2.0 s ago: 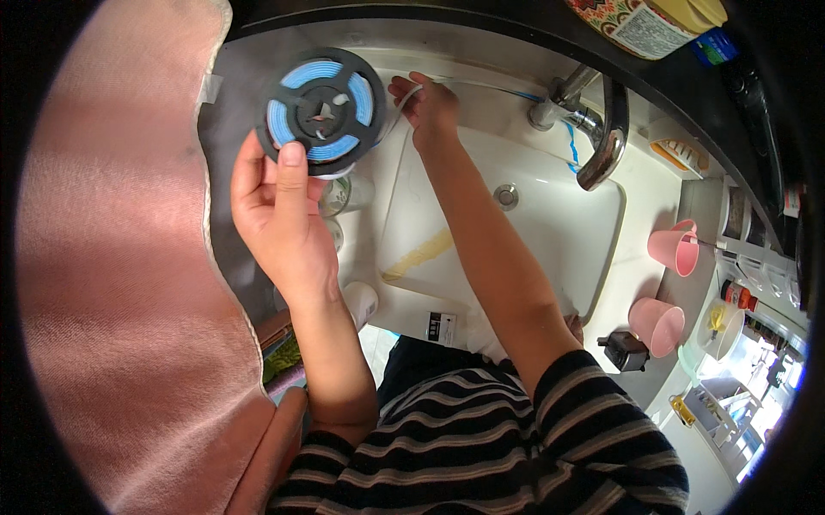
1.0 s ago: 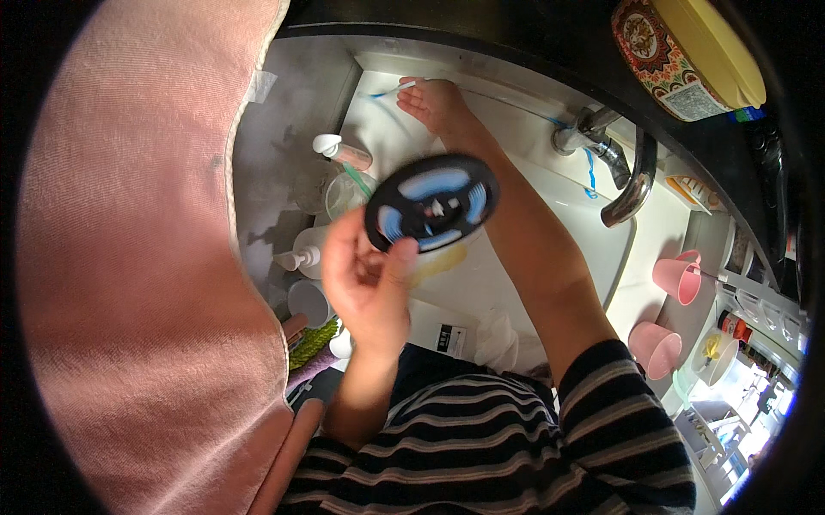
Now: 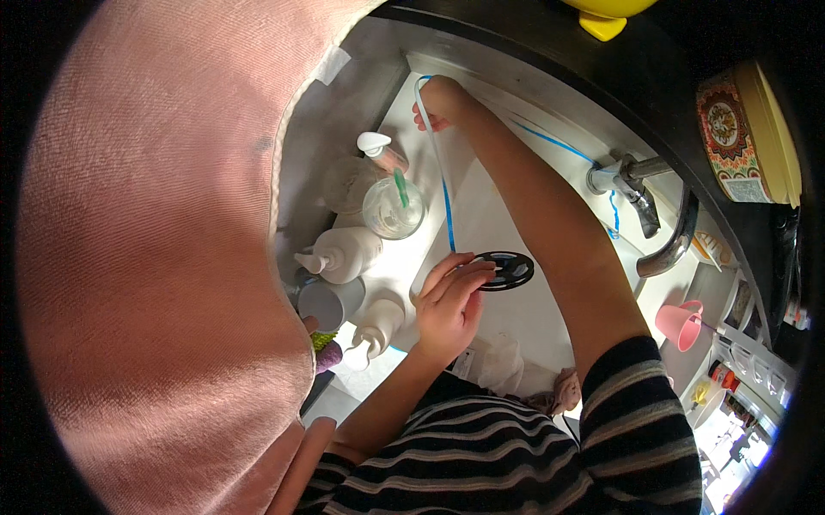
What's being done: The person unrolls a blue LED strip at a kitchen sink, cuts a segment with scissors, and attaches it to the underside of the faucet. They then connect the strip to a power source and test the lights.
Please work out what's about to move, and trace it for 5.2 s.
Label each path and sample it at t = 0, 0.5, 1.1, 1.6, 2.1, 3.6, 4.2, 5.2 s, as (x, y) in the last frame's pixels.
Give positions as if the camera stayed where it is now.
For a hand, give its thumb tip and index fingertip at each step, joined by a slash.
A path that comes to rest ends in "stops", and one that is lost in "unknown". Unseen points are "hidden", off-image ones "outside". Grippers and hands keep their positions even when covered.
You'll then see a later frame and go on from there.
black reel of blue strip: (496, 270) (494, 260) (493, 263) hidden hidden hidden hidden (542, 273)
white strip with blue backing: (423, 80) (433, 97) (518, 109) (506, 109) (500, 101) (508, 101) (503, 101) (569, 179)
left hand: (479, 285)/(488, 273) (485, 270)/(494, 259) (481, 271)/(489, 261) (496, 249)/(502, 240) (511, 225)/(506, 212) (512, 215)/(508, 206) (515, 223)/(507, 203) (523, 312)/(541, 294)
right hand: (420, 99)/(418, 110) (432, 103)/(436, 113) (445, 82)/(449, 92) (434, 88)/(434, 91) (425, 87)/(422, 92) (430, 74)/(433, 72) (418, 69)/(428, 76) (567, 272)/(552, 276)

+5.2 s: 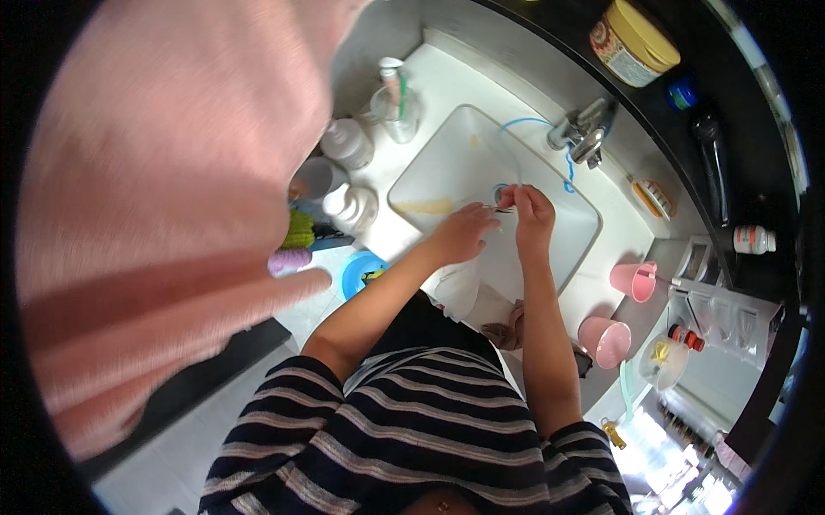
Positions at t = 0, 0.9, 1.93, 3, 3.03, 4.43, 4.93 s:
white strip with blue backing: (522, 121) (517, 165) (531, 161) (532, 167) (532, 166) (523, 167) (534, 166)
black-handled scissors: hidden (134, 163) hidden hidden hidden (161, 436) (452, 329)
pink towel: (168, 193) outside (233, 87) (146, 181) stops
left hand: (480, 238)/(497, 223) (287, 242)/(214, 195) (127, 155)/(117, 126) (79, 160)/(76, 144) (78, 161)/(75, 145) (154, 447)/(156, 436) (420, 345)/(415, 338)
right hand: (518, 188)/(505, 192) (493, 206)/(482, 208) (496, 201)/(483, 203) (481, 217)/(468, 221) (481, 218)/(468, 220) (475, 219)/(462, 224) (493, 236)/(480, 243)

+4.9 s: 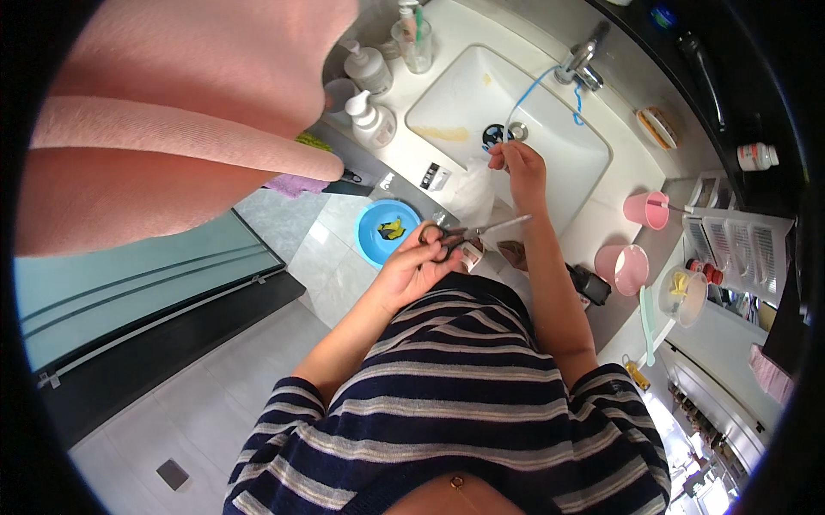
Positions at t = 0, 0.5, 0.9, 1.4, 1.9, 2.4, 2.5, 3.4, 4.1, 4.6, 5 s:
black-handled scissors: (467, 234) (477, 160) (503, 150) (513, 160) (511, 162) (488, 149) (482, 146) stops
left hand: (434, 243)/(429, 236) (445, 176)/(449, 170) (474, 162)/(489, 153) (479, 169)/(488, 156) (491, 171)/(500, 175) (481, 167)/(478, 173) (473, 166)/(470, 168) (461, 160)/(459, 151) (458, 157)/(453, 148) (459, 155)/(455, 145) (464, 157)/(460, 149)
right hand: (505, 146)/(492, 153) (522, 147)/(506, 148) (528, 146)/(516, 141) (538, 140)/(526, 137) (532, 142)/(518, 142) (530, 140)/(515, 141) (530, 140)/(516, 142) (518, 142)/(510, 147) stops

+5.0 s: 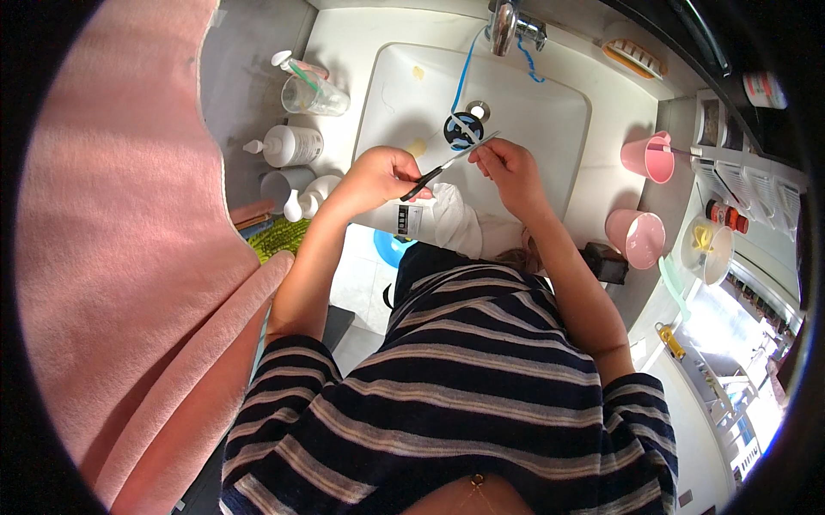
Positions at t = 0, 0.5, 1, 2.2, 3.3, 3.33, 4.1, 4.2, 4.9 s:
black-handled scissors: (441, 167) (450, 175) (452, 176) (460, 178) (435, 153) (443, 161) (558, 194) (568, 189) (606, 155)
left hand: (424, 195)/(417, 188) (439, 200)/(428, 198) (443, 205)/(431, 198) (451, 206)/(441, 201) (444, 186)/(450, 169) (454, 190)/(456, 172) (507, 208)/(510, 196) (520, 202)/(526, 192) (462, 100)/(456, 91)
right hand: (480, 152)/(474, 161) (485, 153)/(478, 162) (482, 154)/(478, 162) (483, 160)/(480, 170) (523, 169)/(528, 152) (516, 172)/(520, 152) (528, 179)/(511, 177) (540, 168)/(525, 162) (595, 177)/(615, 160)

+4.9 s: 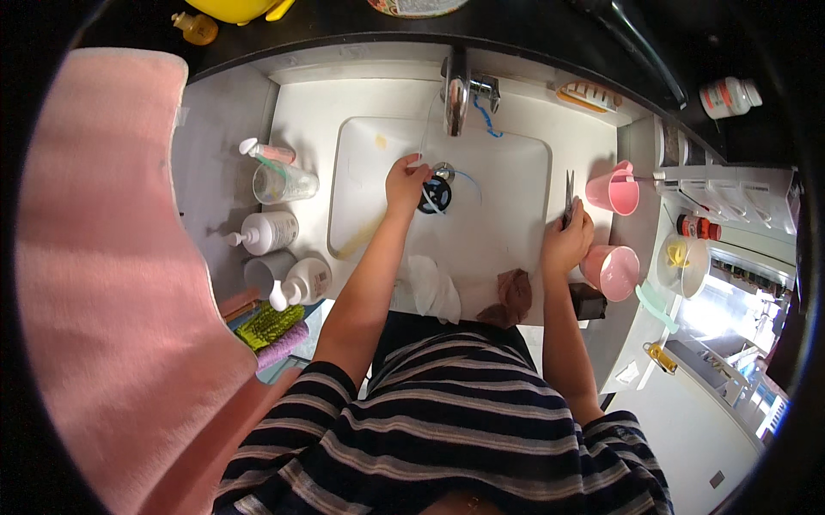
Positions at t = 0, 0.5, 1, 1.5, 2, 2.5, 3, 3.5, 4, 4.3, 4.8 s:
white strip with blue backing: (427, 126) (400, 97) (400, 87) (389, 78) (379, 85) (371, 89) (403, 70) (402, 90) (378, 83) (375, 89) (388, 95)
black-handled scissors: (569, 206) (563, 180) stops
left hand: (426, 165)/(420, 156) (363, 110)/(366, 105) (364, 101)/(366, 94) (350, 91)/(353, 81) (456, 49)/(448, 30) (449, 49)/(436, 27) (359, 62)/(363, 64) (297, 80)/(300, 74) (253, 89)/(255, 84) (253, 85)/(257, 83) (319, 89)/(269, 78)
right hand: (564, 220)/(580, 199) (495, 122)/(505, 116) (525, 85)/(524, 83) (505, 57)/(508, 47) (488, 55)/(488, 46) (484, 58)/(486, 51) (536, 120)/(531, 106) (510, 131)/(503, 122) (425, 106)/(422, 103) (374, 101)/(375, 97) (363, 106)/(362, 111)

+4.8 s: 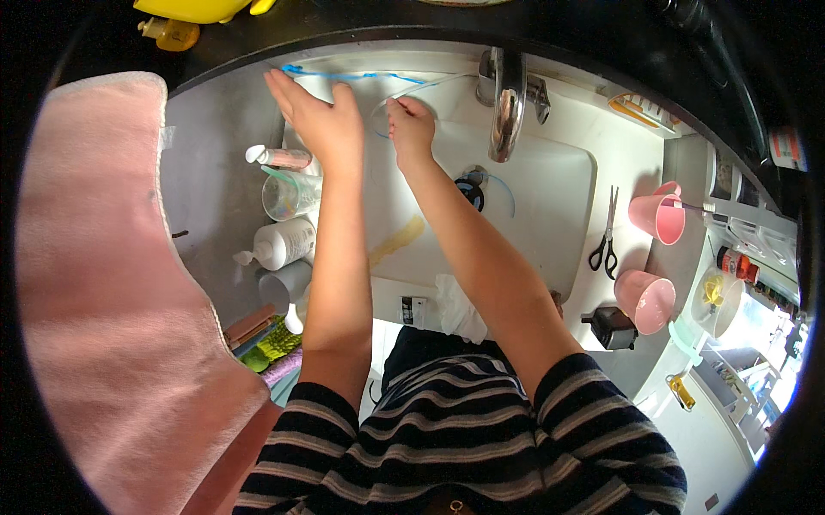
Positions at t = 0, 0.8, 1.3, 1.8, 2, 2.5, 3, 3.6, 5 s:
white strip with blue backing: (415, 88) (395, 126) (449, 63) (467, 71) (550, 87) (549, 90) (410, 68) (421, 70) (479, 75)
left hand: (333, 84)/(274, 73) (415, 79)/(419, 84) (389, 51)/(381, 51) (410, 60)/(403, 60) (411, 63)/(403, 62) (415, 71)/(404, 67) (400, 61)/(399, 52) (413, 69)/(408, 65) (407, 68)/(405, 66)
right hand: (387, 99)/(386, 104) (414, 129)/(412, 132) (550, 90)/(550, 85) (569, 100)/(571, 94) (576, 103)/(577, 97) (559, 95)/(559, 88) (540, 88)/(540, 86) (541, 83)/(545, 86) (545, 113)/(545, 89)

